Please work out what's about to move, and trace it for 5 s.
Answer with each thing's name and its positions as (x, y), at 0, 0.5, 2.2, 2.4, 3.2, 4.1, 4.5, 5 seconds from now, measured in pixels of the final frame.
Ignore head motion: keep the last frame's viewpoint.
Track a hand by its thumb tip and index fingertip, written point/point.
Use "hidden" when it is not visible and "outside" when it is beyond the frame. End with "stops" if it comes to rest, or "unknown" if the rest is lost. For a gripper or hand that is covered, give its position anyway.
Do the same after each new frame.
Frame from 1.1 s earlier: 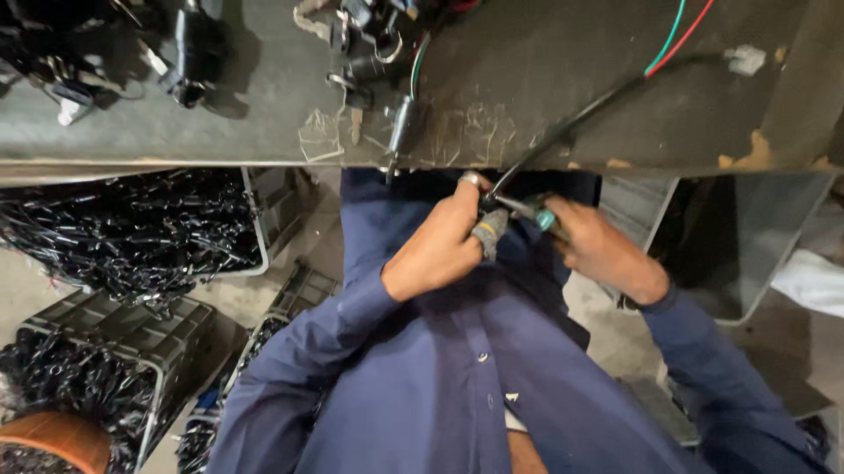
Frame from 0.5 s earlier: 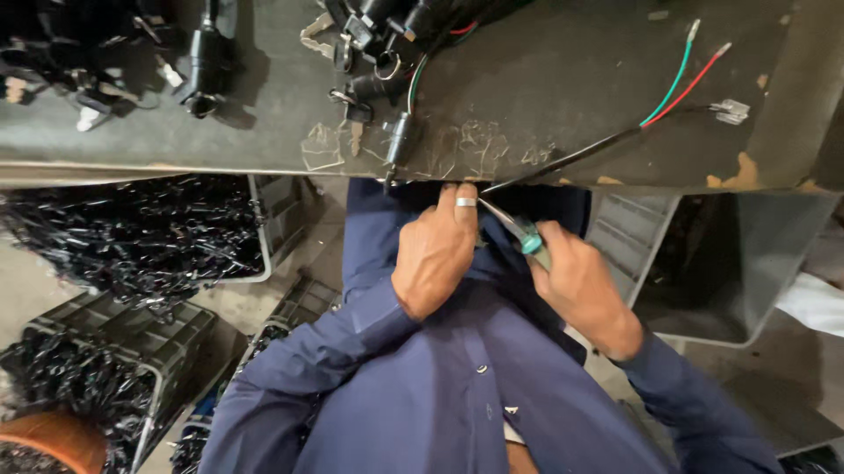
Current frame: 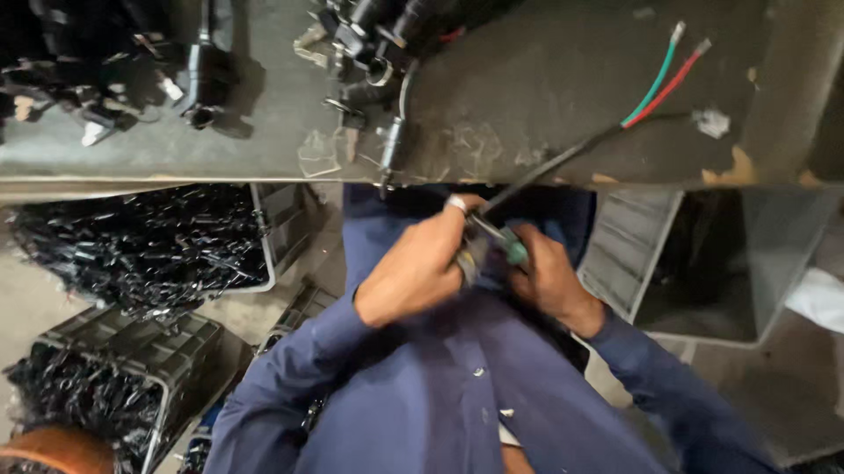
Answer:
teal-handled needle-nose pliers: (509, 244) (514, 234) outside stops
ignition switch with black cable and red and green wires: (551, 165) (545, 146) outside outside outside outside outside outside
left hand: (484, 245)/(491, 201) (453, 256)/(463, 176) (217, 15)/outside outside (257, 85)/(215, 41) (226, 52)/(187, 21) (222, 44)/(186, 16) (227, 50)/(198, 26)

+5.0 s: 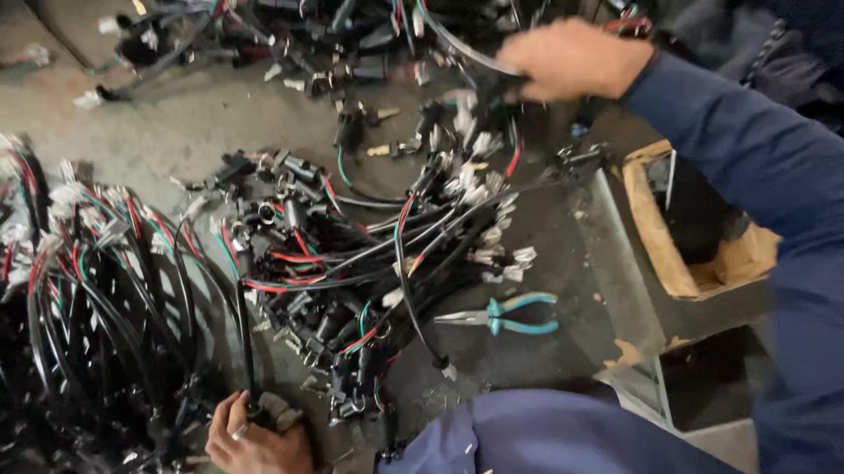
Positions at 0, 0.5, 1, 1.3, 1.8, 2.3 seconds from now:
ignition switch with black cable and red and green wires: (245, 342) (237, 363) (259, 355) (254, 347) (239, 351) (255, 348)
ignition switch with black cable and white connector: (593, 103) (593, 103) (593, 103) (592, 119) (585, 125) hidden
left hand: (264, 399)/(244, 396) (282, 389)/(262, 388) (277, 390)/(248, 399) (279, 402)/(250, 410) (263, 409)/(245, 420) (271, 410)/(249, 411)
right hand: (512, 96)/(496, 64) (678, 90)/(679, 58) (671, 109)/(677, 74) (662, 108)/(671, 90) (695, 126)/(693, 93) (558, 216)/(539, 184)

